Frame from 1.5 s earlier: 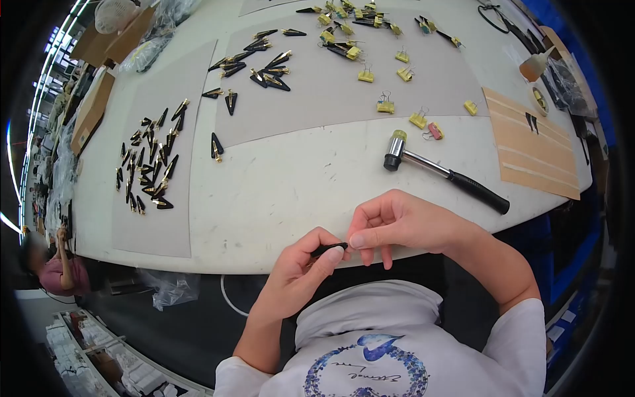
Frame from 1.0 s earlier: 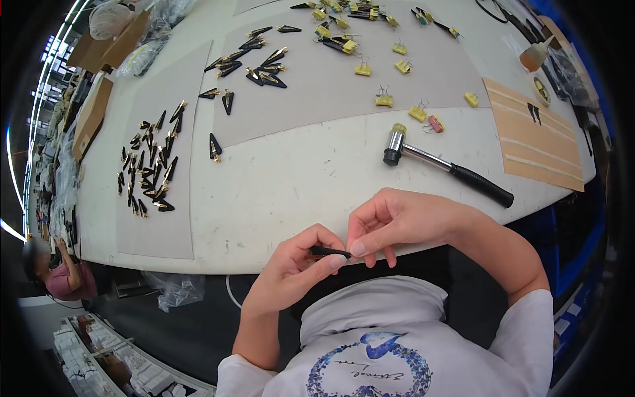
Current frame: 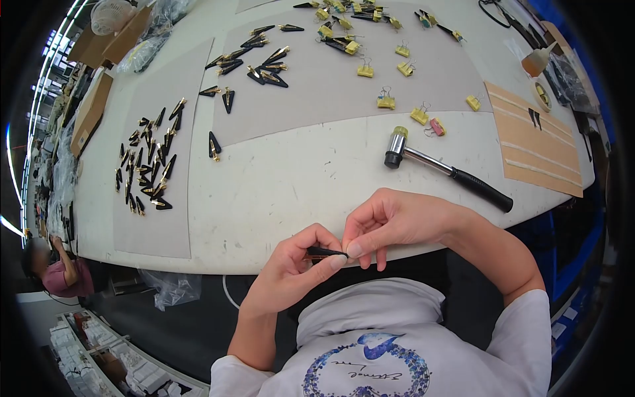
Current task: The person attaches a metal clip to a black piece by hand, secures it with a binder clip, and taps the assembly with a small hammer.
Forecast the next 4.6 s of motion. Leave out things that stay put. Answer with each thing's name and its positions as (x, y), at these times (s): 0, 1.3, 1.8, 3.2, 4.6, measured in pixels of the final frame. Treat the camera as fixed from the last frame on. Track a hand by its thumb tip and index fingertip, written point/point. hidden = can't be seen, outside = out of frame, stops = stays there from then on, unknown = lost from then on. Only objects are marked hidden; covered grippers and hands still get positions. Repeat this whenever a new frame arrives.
left hand: (341, 262)/(338, 254) (339, 257)/(333, 251) (337, 255)/(332, 254) (340, 256)/(333, 252) (334, 247)/(329, 245)
right hand: (349, 253)/(356, 260) (347, 247)/(352, 255) (347, 249)/(352, 257) (346, 247)/(351, 253) (348, 237)/(348, 241)

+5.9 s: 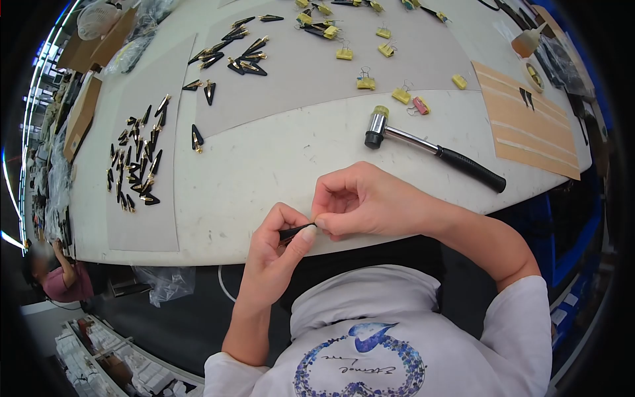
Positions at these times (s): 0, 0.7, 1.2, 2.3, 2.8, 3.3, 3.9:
black triangular piece with gold metal clip: (296, 231) (296, 230) (300, 234) (304, 234) (306, 236) (293, 229) (300, 214)
left hand: (313, 228)/(307, 229) (312, 230)/(306, 230) (316, 234)/(310, 233) (321, 236)/(315, 233) (324, 237)/(318, 235) (304, 226)/(303, 224) (306, 209)/(310, 212)
right hand: (326, 222)/(329, 227) (322, 218)/(325, 225) (330, 225)/(338, 224) (333, 224)/(338, 227) (334, 228)/(343, 222) (323, 222)/(315, 215) (322, 200)/(315, 202)

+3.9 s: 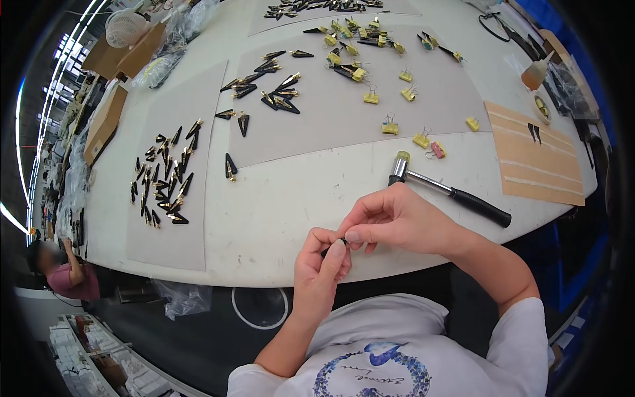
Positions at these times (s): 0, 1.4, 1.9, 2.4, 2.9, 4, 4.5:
black triangular piece with gold metal clip: (332, 247) (332, 247) (333, 249) (344, 254) (337, 244) (347, 238) (341, 246)
left hand: (337, 243)/(340, 245) (338, 242)/(337, 243) (339, 246)/(336, 247) (358, 253)/(349, 253) (339, 246)/(339, 240) (337, 240)/(334, 235) (329, 236)/(334, 232)
right hand: (353, 236)/(346, 237) (352, 238)/(348, 238) (357, 238)/(353, 241) (371, 244)/(376, 246) (360, 233)/(352, 236) (350, 249)/(345, 227) (344, 256)/(346, 242)

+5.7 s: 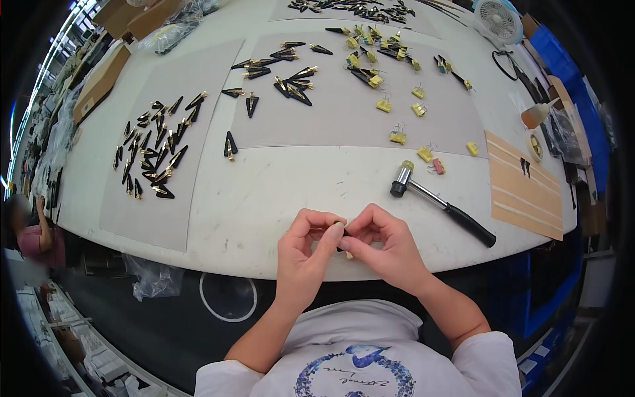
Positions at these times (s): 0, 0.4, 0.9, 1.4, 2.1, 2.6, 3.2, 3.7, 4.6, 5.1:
left hand: (338, 229)/(340, 222) (353, 238)/(362, 233) (359, 238)/(361, 236) (360, 237)/(359, 238) (358, 234)/(356, 234) (357, 234)/(356, 235) (353, 232)/(354, 232) (353, 231)/(354, 231) (354, 234)/(355, 234) (345, 233)/(347, 228)
right hand: (344, 242)/(352, 237) (383, 225)/(378, 217) (378, 231)/(373, 233) (374, 234)/(375, 234) (373, 232)/(373, 234) (369, 236)/(370, 236) (368, 228)/(367, 231) (372, 236)/(374, 233) (366, 229)/(368, 231) (365, 222)/(359, 220)

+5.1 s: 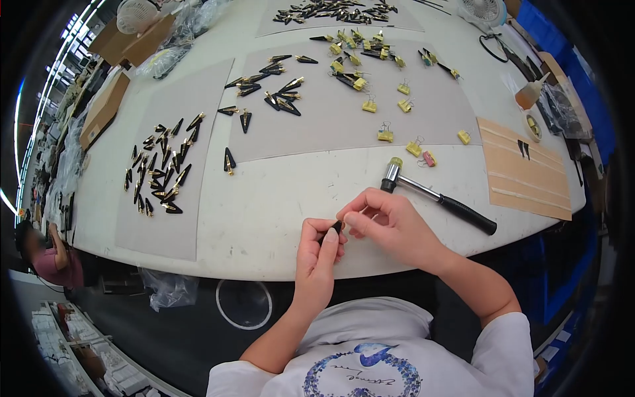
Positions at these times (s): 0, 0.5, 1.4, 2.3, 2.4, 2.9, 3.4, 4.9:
black triangular piece with gold metal clip: (331, 231) (347, 228) (349, 233) (349, 234) (349, 235) (348, 230) (352, 235) (350, 227)
left hand: (334, 232)/(337, 227) (348, 233)/(347, 227) (346, 230)/(347, 227) (346, 234)/(351, 224) (346, 235)/(351, 226) (346, 231)/(349, 225) (350, 233)/(352, 227) (327, 220)/(332, 208)
right hand: (351, 219)/(347, 218) (353, 216)/(347, 216) (346, 212)/(351, 220) (352, 217)/(348, 213) (353, 220)/(353, 215) (352, 208)/(349, 214) (350, 215)/(353, 218) (360, 241)/(360, 230)

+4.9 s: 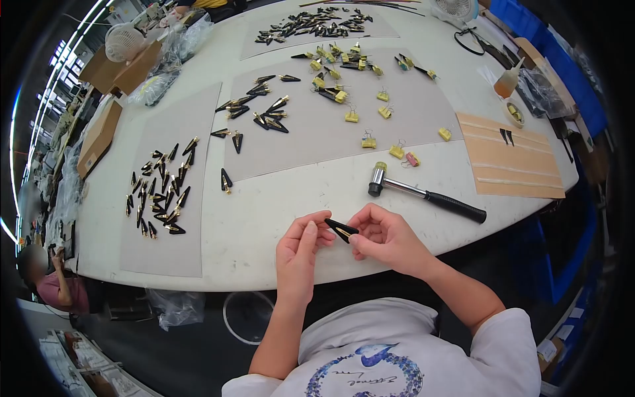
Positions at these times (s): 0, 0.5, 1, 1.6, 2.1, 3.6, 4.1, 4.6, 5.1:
black triangular piece with gold metal clip: (341, 229) (332, 228) (287, 233) (298, 221) (319, 216) (329, 222) (336, 219) (331, 231) (310, 227)
left hand: (319, 225)/(324, 214) (328, 231)/(330, 225) (284, 234)/(284, 227) (300, 226)/(298, 216) (320, 219)/(322, 211) (321, 231)/(317, 220) (332, 227)/(331, 219) (325, 227)/(327, 228) (295, 217)/(308, 225)
right hand: (353, 241)/(351, 232) (353, 225)/(346, 231) (301, 230)/(305, 236) (317, 224)/(315, 216) (332, 224)/(336, 219) (350, 222)/(344, 216) (343, 233)/(344, 228) (337, 222)/(336, 221) (302, 219)/(309, 218)

